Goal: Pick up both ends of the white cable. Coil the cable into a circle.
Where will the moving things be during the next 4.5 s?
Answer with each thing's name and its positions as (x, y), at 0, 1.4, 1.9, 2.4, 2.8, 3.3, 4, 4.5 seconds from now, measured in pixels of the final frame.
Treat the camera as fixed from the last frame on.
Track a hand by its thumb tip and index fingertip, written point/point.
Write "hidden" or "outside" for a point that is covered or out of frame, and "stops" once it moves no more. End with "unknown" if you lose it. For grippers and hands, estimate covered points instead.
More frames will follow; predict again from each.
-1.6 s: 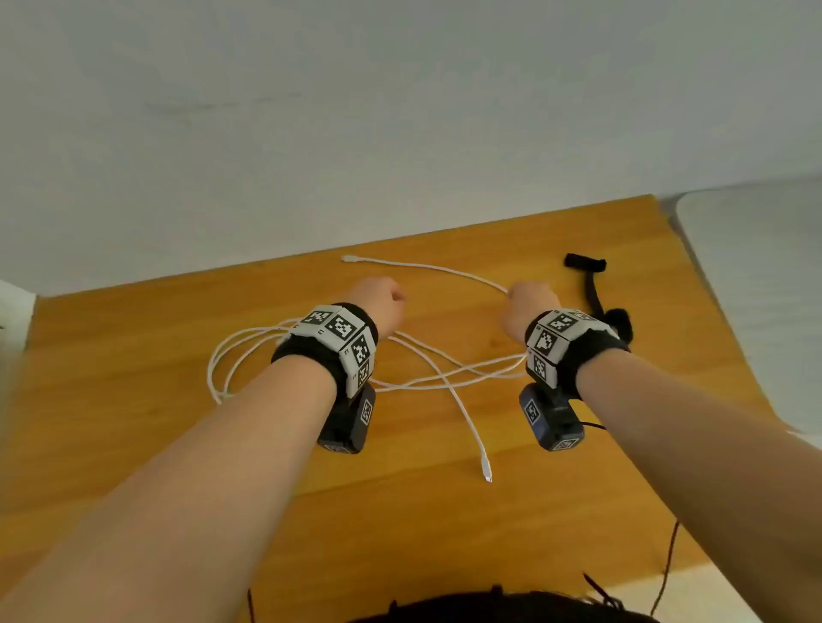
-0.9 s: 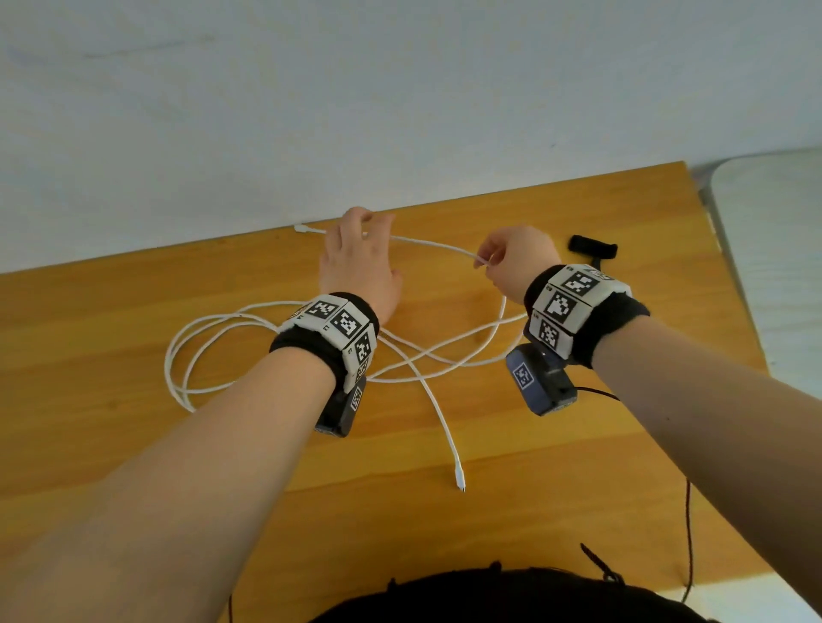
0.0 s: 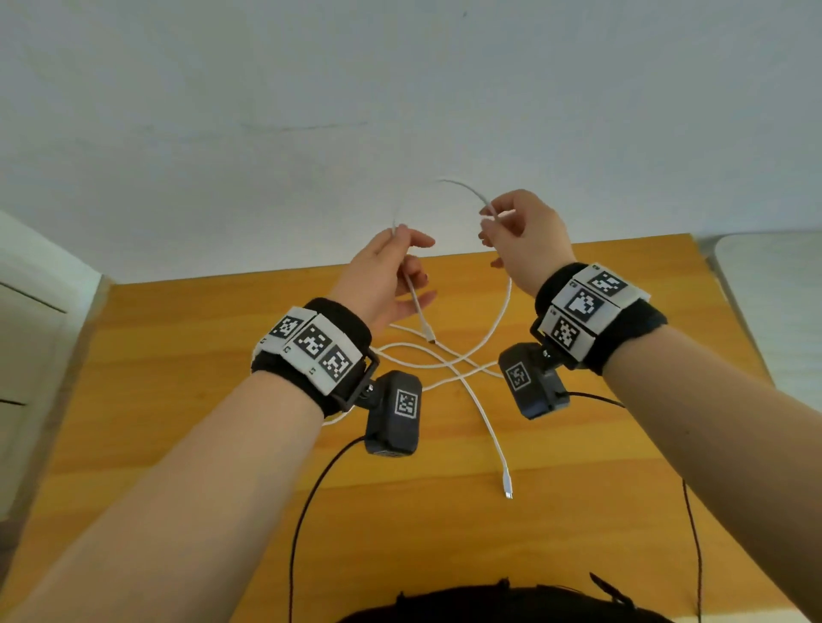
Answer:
white cable: (452, 344) (432, 353) (418, 356) (425, 346) (431, 356) (434, 358) (432, 338) (431, 321)
left hand: (406, 228)/(434, 243) (403, 255)/(424, 246) (424, 297)/(436, 283) (434, 317)/(453, 325) (418, 293)/(435, 333) (426, 306)/(435, 344) (393, 247)/(406, 277) (385, 236)/(404, 261)
right hand: (487, 217)/(484, 210) (470, 341)/(452, 334) (431, 356)/(422, 350) (450, 316)/(437, 283) (445, 310)/(444, 320) (453, 280)/(448, 308) (468, 295)/(460, 315) (470, 278)/(449, 294)

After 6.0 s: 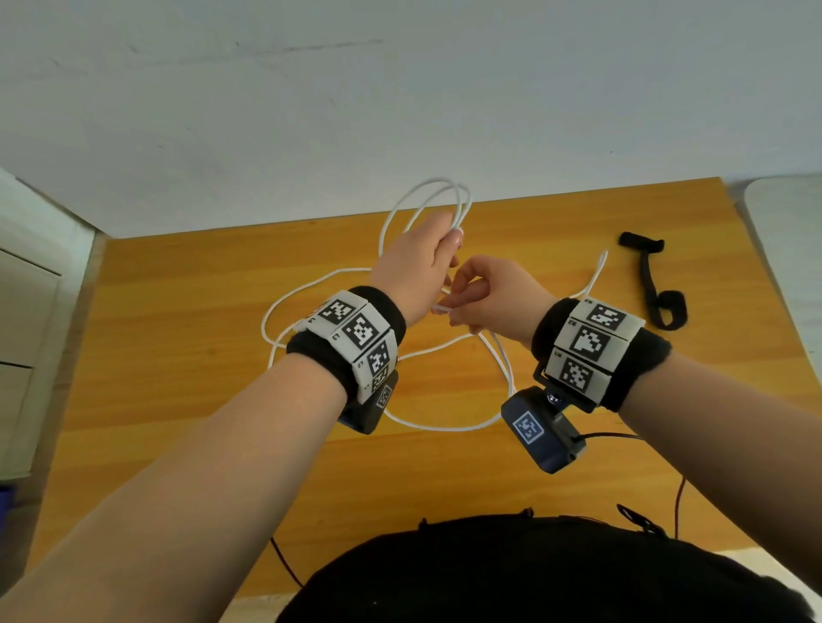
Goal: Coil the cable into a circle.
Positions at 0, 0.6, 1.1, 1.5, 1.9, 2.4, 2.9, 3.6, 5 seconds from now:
white cable: (437, 295) (433, 294) (459, 303) (462, 311) (472, 310) (478, 299) (477, 289) (441, 259) (442, 278)
left hand: (454, 231)/(455, 250) (418, 230)/(422, 254) (445, 236)/(461, 260) (439, 236)/(461, 261) (461, 242)/(482, 279) (464, 220)/(466, 250) (442, 209)/(446, 234) (377, 173)/(388, 188) (425, 207)/(435, 236)
right hand: (447, 316)/(455, 295) (469, 329)/(466, 324) (478, 245)/(470, 236) (491, 240)/(481, 255) (513, 200)/(502, 231) (516, 201)/(505, 228) (522, 199)/(494, 228) (485, 293)/(486, 292) (472, 320)/(478, 327)

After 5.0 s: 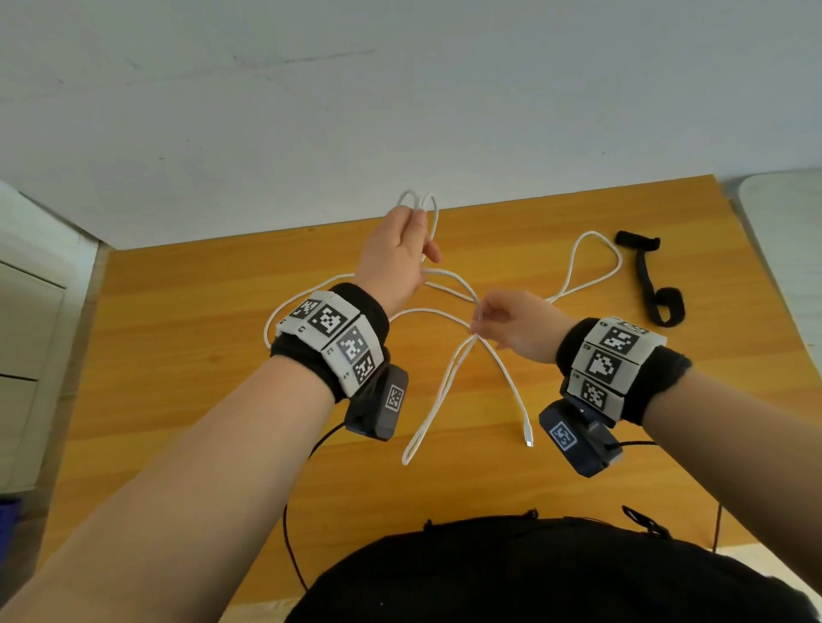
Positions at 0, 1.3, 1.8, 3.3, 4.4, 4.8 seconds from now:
white cable: (439, 280) (475, 309) (481, 308) (480, 297) (439, 272) (444, 249)
left hand: (421, 211)/(431, 239) (450, 241)/(463, 272) (458, 228)/(475, 258) (442, 229)/(452, 260) (412, 203)/(420, 226) (456, 239)/(456, 254)
right hand: (470, 321)/(476, 328) (500, 227)/(491, 249) (502, 220)/(492, 248) (533, 201)/(498, 255) (496, 318)/(469, 306) (452, 317)/(467, 302)

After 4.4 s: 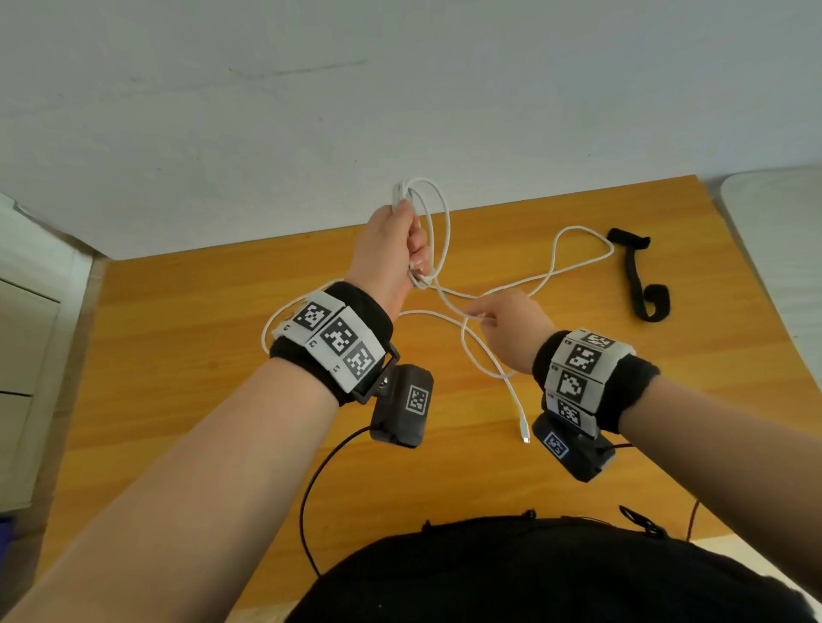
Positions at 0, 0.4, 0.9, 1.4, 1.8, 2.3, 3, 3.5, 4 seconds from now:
white cable: (433, 272) (437, 249) (425, 271) (445, 299) (441, 306) (453, 302) (524, 306) (503, 286) (464, 263)
left hand: (405, 206)/(414, 227) (449, 239)/(449, 254) (419, 223)/(422, 244) (433, 241)/(433, 281) (397, 245)/(408, 287) (384, 251)/(413, 283) (450, 260)/(499, 291) (433, 236)/(480, 261) (375, 209)/(432, 233)
right hand: (490, 316)/(463, 306) (447, 315)/(461, 300) (464, 361)/(450, 367) (485, 253)/(502, 261) (503, 269)/(505, 282) (512, 309)/(512, 310) (585, 284)/(569, 292) (569, 295)/(562, 288) (527, 319)/(503, 277)

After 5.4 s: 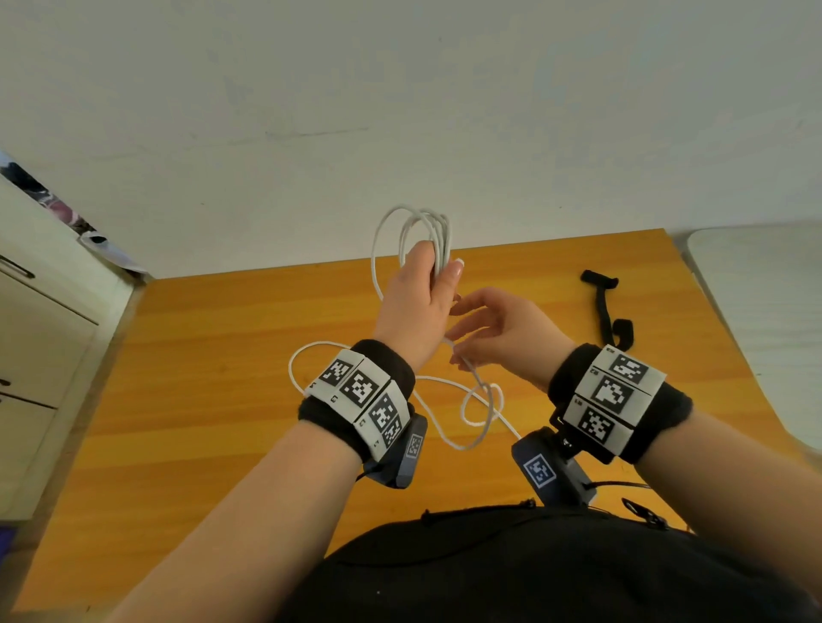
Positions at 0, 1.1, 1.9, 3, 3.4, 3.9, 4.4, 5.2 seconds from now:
white cable: (424, 270) (408, 288) (447, 299) (457, 309) (457, 309) (455, 311) (460, 314) (460, 298)
left hand: (458, 255)/(445, 273) (437, 274)/(431, 280) (455, 295)/(450, 308) (441, 262)/(446, 289) (451, 274)/(456, 301) (440, 268)/(448, 296) (430, 255)/(438, 289) (400, 226)/(420, 259)
right hand: (454, 349)/(449, 316) (479, 357)/(488, 332) (504, 283)/(494, 271) (517, 325)/(505, 320) (491, 259)/(484, 276) (538, 282)/(512, 272) (520, 291)/(513, 284) (519, 322)/(496, 323)

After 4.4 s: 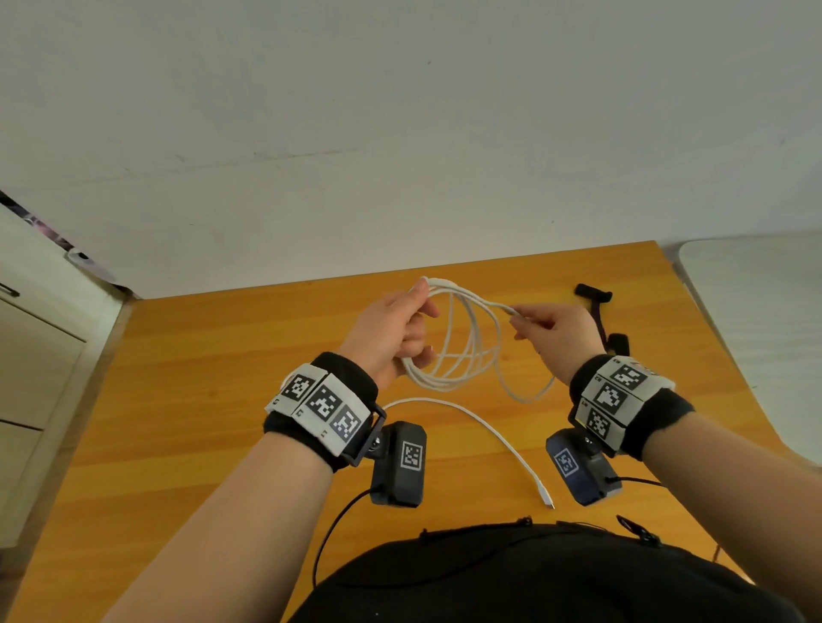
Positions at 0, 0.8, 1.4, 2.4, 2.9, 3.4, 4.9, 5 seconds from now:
white cable: (456, 337) (455, 320) (421, 311) (427, 313) (409, 297) (412, 296) (393, 300) (389, 299)
left hand: (424, 279)/(433, 314) (393, 250)/(414, 286) (354, 264)/(384, 287) (374, 257)/(406, 280) (437, 273)/(445, 307) (444, 284)/(454, 303) (448, 280)/(439, 299) (440, 272)/(435, 293)
right hand: (516, 311)/(508, 303) (515, 342)/(492, 342) (536, 304)/(519, 305) (494, 357)/(482, 372) (455, 365)/(447, 350) (457, 360)/(462, 344) (466, 376)/(471, 398) (466, 366)/(486, 400)

